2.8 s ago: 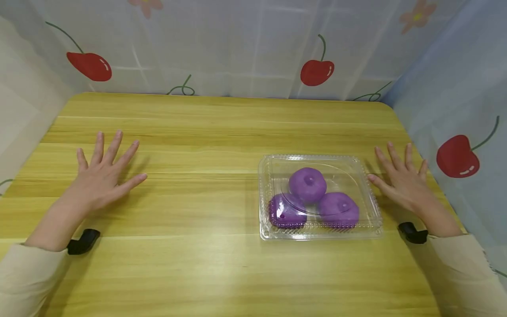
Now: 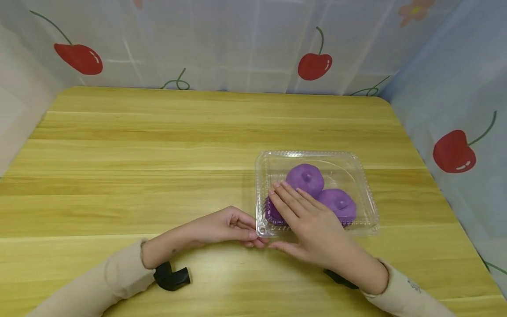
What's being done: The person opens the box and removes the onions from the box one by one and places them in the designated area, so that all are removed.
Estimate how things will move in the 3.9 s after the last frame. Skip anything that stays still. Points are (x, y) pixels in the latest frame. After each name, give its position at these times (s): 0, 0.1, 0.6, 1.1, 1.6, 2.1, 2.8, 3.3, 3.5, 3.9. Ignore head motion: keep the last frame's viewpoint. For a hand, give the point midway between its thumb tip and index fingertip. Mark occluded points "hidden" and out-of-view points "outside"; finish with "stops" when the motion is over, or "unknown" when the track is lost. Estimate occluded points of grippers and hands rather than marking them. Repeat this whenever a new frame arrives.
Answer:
right hand: (271, 220) (270, 219) (269, 215) (268, 219) (270, 217) (270, 216) (306, 215) (356, 219) (361, 219) (360, 215)

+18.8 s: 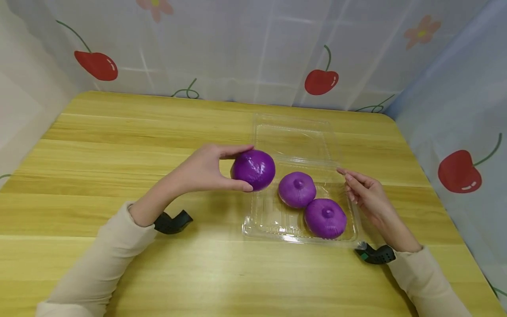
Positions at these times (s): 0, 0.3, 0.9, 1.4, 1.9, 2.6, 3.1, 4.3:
dark purple onion: (254, 170) (234, 159) (228, 165) stops
left hand: (254, 168) (236, 159) (232, 165) (231, 165) (232, 164) (231, 164) (248, 158) (310, 194)

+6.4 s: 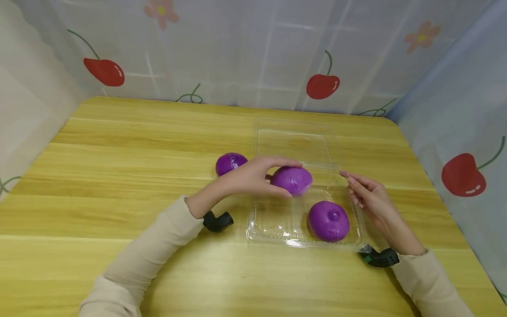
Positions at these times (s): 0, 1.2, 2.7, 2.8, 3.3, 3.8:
light purple onion: (292, 180) (220, 156) (197, 164) stops
left hand: (298, 182) (222, 156) (202, 165) stops

